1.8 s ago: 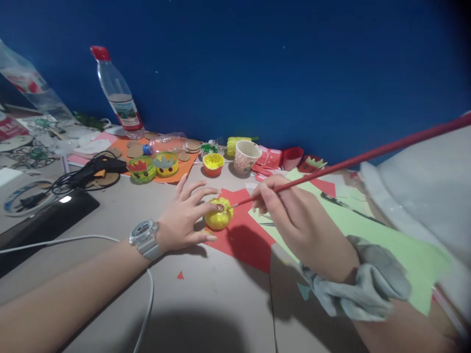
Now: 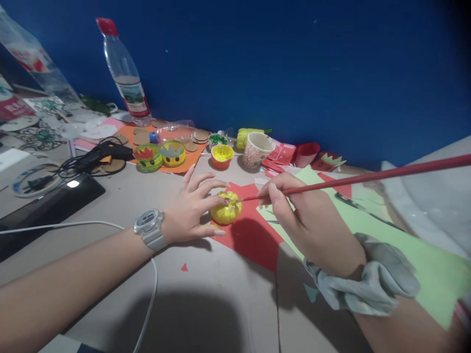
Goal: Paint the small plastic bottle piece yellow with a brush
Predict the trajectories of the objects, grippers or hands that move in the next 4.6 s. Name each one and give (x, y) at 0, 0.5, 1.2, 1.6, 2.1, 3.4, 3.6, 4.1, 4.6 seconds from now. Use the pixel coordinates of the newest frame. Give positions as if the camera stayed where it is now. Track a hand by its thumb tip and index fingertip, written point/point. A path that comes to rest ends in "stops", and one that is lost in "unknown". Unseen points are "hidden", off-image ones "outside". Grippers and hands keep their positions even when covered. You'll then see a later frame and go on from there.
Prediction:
long red paintbrush: (327, 184) (325, 192) (326, 188) (326, 188) (341, 168) (341, 156) (340, 155) (343, 164) (337, 156)
right hand: (270, 189)/(265, 201) (269, 191)/(265, 203) (274, 188)/(267, 199) (272, 190)/(268, 204) (282, 178)/(277, 193) (286, 174)/(283, 194) (280, 178)/(282, 197) (280, 181)/(278, 192) (278, 179)/(275, 190)

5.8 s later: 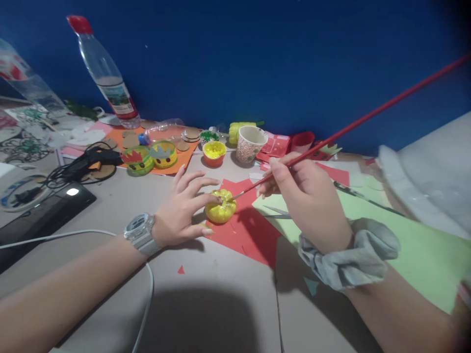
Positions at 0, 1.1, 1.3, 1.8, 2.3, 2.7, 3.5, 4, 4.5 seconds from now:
long red paintbrush: (320, 146) (328, 140) (328, 140) (335, 141) (326, 162) (324, 168) stops
left hand: (215, 236)/(220, 203) (204, 227)/(213, 199) (205, 225)/(214, 199) (202, 223)/(212, 198) (201, 224)/(211, 196) (201, 223)/(211, 197) (222, 227)/(206, 159) (222, 224)/(206, 160) (221, 222)/(206, 161)
right hand: (272, 161)/(270, 176) (270, 162)/(267, 178) (271, 161)/(268, 178) (286, 152)/(282, 168) (264, 176)/(258, 190) (262, 178)/(256, 195) (260, 181)/(258, 198) (263, 179)/(259, 194) (267, 178)/(263, 194)

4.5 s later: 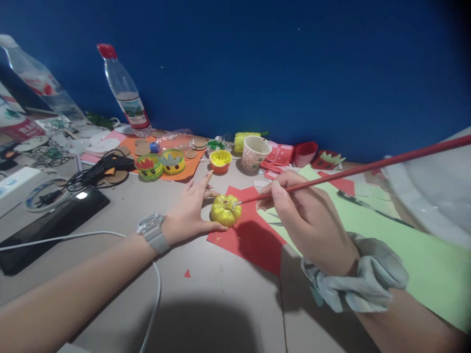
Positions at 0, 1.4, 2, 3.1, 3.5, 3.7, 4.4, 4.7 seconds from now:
long red paintbrush: (328, 178) (326, 195) (327, 185) (324, 195) (326, 185) (331, 173) (271, 103) (245, 116)
right hand: (272, 186)/(268, 202) (262, 196)/(264, 211) (259, 198)/(265, 213) (256, 200)/(258, 214) (256, 200)/(258, 216) (282, 176)/(275, 187) (241, 121)/(242, 133) (229, 129)/(230, 137)

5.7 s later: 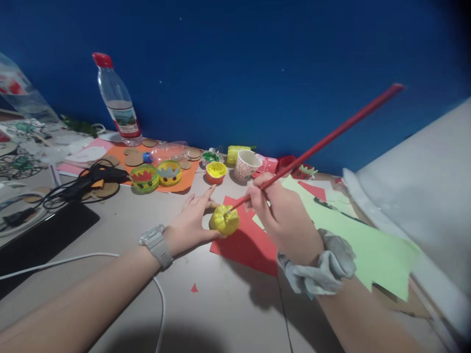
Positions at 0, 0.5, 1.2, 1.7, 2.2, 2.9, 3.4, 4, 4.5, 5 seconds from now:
long red paintbrush: (298, 162) (299, 156) (300, 157) (301, 159) (303, 160) (297, 163) (295, 158) (302, 155) (298, 155) (310, 167)
right hand: (253, 185)/(254, 199) (252, 186)/(255, 202) (251, 189)/(254, 205) (248, 191)/(248, 205) (248, 193)/(249, 204) (246, 195)/(246, 207) (248, 193)/(249, 205) (250, 190)/(251, 201) (253, 188)/(254, 200) (259, 185)/(257, 195)

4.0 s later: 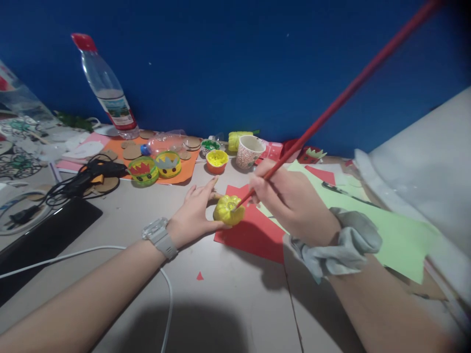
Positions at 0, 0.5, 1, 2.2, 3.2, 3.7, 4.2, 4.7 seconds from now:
long red paintbrush: (311, 131) (305, 131) (319, 144) (312, 151) (304, 143) (305, 145) (314, 149) (302, 145)
right hand: (251, 176)/(252, 188) (254, 174)/(256, 187) (261, 169)/(259, 181) (260, 173)/(259, 185) (263, 172)/(268, 191) (265, 170)/(268, 189) (270, 169)/(273, 190) (269, 168)/(274, 187)

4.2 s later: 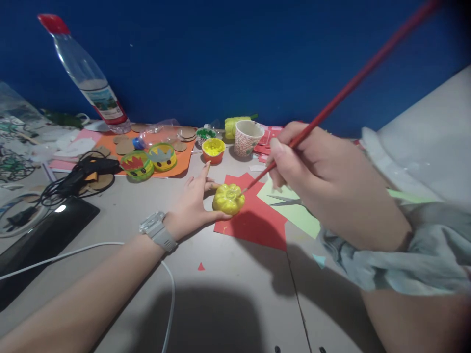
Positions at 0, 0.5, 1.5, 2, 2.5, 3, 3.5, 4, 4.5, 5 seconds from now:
long red paintbrush: (316, 121) (302, 118) (303, 119) (298, 125) (306, 134) (307, 122) (305, 125) (303, 128) (309, 115) (302, 137)
left hand: (230, 215)/(209, 159) (230, 216)/(210, 160) (230, 216)/(213, 161) (229, 213)/(214, 161) (230, 216)/(216, 161) (230, 215)/(213, 160) (230, 214)/(217, 163) stops
right hand: (266, 149)/(271, 173) (265, 149)/(272, 170) (256, 153)/(264, 175) (250, 160)/(256, 183) (246, 169)/(257, 193) (253, 157)/(263, 183) (250, 160)/(258, 183) (245, 166)/(258, 192) (254, 159)/(261, 184) (249, 164)/(260, 190)

